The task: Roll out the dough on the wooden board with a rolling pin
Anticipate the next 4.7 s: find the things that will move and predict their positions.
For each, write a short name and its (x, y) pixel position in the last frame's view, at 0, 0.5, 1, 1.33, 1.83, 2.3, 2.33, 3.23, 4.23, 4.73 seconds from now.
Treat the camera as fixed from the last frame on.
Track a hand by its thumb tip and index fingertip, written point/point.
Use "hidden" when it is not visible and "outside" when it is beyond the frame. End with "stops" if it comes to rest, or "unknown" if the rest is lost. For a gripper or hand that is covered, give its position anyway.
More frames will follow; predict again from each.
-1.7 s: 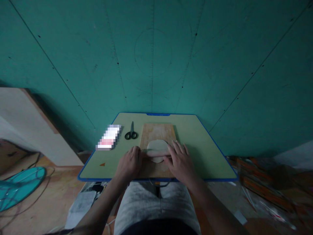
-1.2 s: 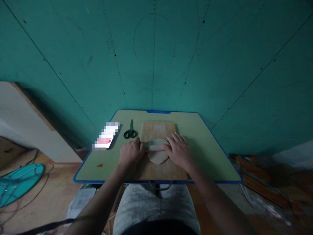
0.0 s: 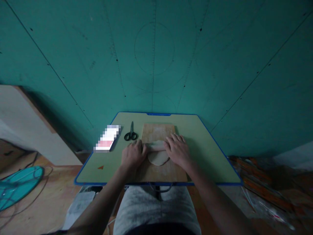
wooden rolling pin: (156, 148) (157, 153) (158, 156) (160, 155) (160, 147) (157, 149) (158, 149) (160, 158) (158, 148) (158, 144)
left hand: (145, 144)/(141, 148) (146, 156)/(140, 155) (142, 152)/(139, 154) (153, 147)/(152, 146) (154, 141)/(153, 135) unknown
right hand: (165, 142)/(166, 139) (167, 157)/(167, 145) (168, 165)/(167, 150) (169, 158)/(167, 149) (165, 133)/(165, 133) (164, 140)/(163, 131) (164, 140)/(163, 131) (170, 157)/(166, 145) (165, 137)/(164, 131) (165, 131)/(163, 124)

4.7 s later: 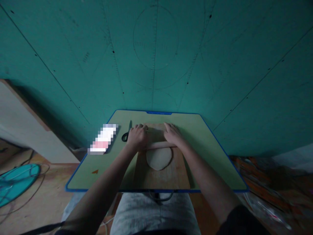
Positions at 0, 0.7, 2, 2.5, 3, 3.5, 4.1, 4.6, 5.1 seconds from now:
wooden rolling pin: (157, 145) (158, 148) (158, 147) (158, 146) (158, 146) (158, 147) (159, 148) (160, 152) (160, 158)
left hand: (147, 132)/(147, 131) (148, 139)/(145, 138) (148, 137)/(145, 137) (148, 138)/(145, 138) (148, 139)/(145, 139) (150, 141)/(145, 141) (150, 141)/(146, 140) (151, 147)/(149, 144) (153, 159)/(151, 148)
right hand: (166, 131)/(163, 124) (164, 139)/(163, 134) (162, 136)/(163, 130) (162, 136)/(163, 129) (162, 135)/(162, 128) (163, 137)/(163, 130) (163, 136)/(162, 132) (169, 139)/(167, 142) (169, 152)/(168, 143)

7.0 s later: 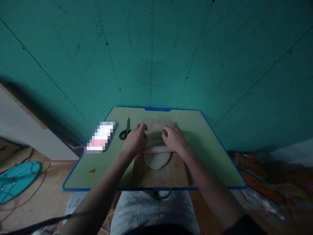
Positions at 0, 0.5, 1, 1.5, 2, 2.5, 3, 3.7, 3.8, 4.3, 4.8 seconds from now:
left hand: (143, 135)/(147, 131) (141, 135)/(146, 131) (140, 143)/(144, 140) (140, 143)/(143, 141) (140, 145)/(144, 142) (145, 142)/(143, 145) (145, 141)/(141, 145) (145, 149)/(142, 150) (145, 152)/(142, 152) (143, 163)/(148, 155) (140, 177)/(154, 157)
right hand: (164, 132)/(162, 134) (165, 132)/(163, 134) (165, 139)/(164, 141) (166, 140)/(164, 142) (167, 142)/(165, 145) (173, 138)/(173, 143) (172, 137)/(170, 131) (175, 146)/(171, 138) (175, 148)/(171, 139) (170, 140)/(167, 133) (152, 126)/(154, 126)

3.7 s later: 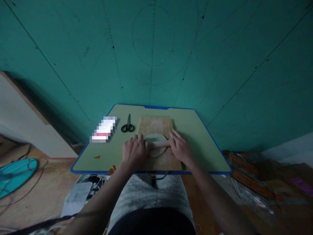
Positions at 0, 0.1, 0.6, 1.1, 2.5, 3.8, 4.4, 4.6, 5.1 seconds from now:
wooden rolling pin: (157, 144) (158, 145) (156, 145) (153, 143) (164, 147) (154, 144) (157, 150) (160, 153) (164, 144)
left hand: (145, 141)/(142, 142) (145, 143)/(142, 144) (142, 152)/(147, 146) (140, 163)/(153, 145) (160, 168)/(173, 158) (148, 139)/(147, 135) (154, 156)/(150, 143) (156, 165)/(154, 149) (152, 149)/(149, 140)
right hand: (171, 138)/(168, 132) (172, 140)/(168, 133) (167, 134)/(165, 128) (151, 122)/(152, 122) (167, 131)/(166, 124) (159, 131)/(159, 126) (166, 141)/(162, 136) (169, 146)/(164, 138) (182, 156)/(176, 146)

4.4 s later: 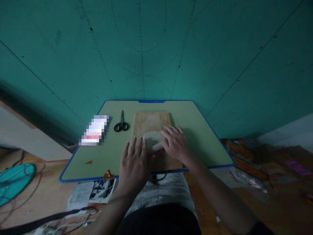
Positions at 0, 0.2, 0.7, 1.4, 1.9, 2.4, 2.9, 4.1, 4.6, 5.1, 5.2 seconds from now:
wooden rolling pin: (155, 148) (158, 151) (162, 141) (157, 135) (158, 136) (161, 139) (158, 145) (152, 137) (153, 149) (151, 140) (151, 137)
left hand: (152, 155)/(147, 141) (155, 165)/(151, 147) (150, 148)/(145, 138) (148, 140)/(146, 138) (149, 142)/(146, 138) (150, 149)/(148, 139) (155, 158)/(150, 143) (144, 131)/(139, 128) (149, 157)/(144, 142) (151, 138)/(145, 128) (150, 134)/(144, 125)
right hand: (164, 138)/(160, 132) (167, 143)/(162, 135) (182, 153)/(175, 143) (170, 156)/(165, 143) (170, 157)/(165, 144) (177, 140)/(172, 140) (162, 132)/(160, 126) (159, 124)/(157, 119) (160, 153)/(161, 138) (155, 135)/(158, 126) (156, 131)/(158, 124)

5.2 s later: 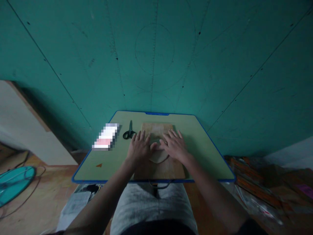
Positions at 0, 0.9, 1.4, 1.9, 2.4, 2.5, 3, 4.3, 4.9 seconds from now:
wooden rolling pin: (156, 146) (157, 138) (158, 146) (158, 158) (155, 145) (154, 143) (153, 138) (157, 154) (157, 146)
left hand: (155, 143)/(150, 135) (151, 127)/(146, 127) (154, 142)/(147, 137) (156, 169)/(151, 153) (155, 150)/(148, 138) (154, 147)/(147, 137) (149, 136)/(143, 130) (145, 155)/(146, 150) (148, 136)/(149, 131)
right hand: (160, 141)/(163, 134) (164, 125)/(163, 127) (165, 138)/(164, 137) (166, 151)/(164, 142) (157, 134)/(157, 128) (156, 133)/(155, 127) (155, 125)/(153, 124) (165, 163)/(164, 151) (164, 148)/(164, 137)

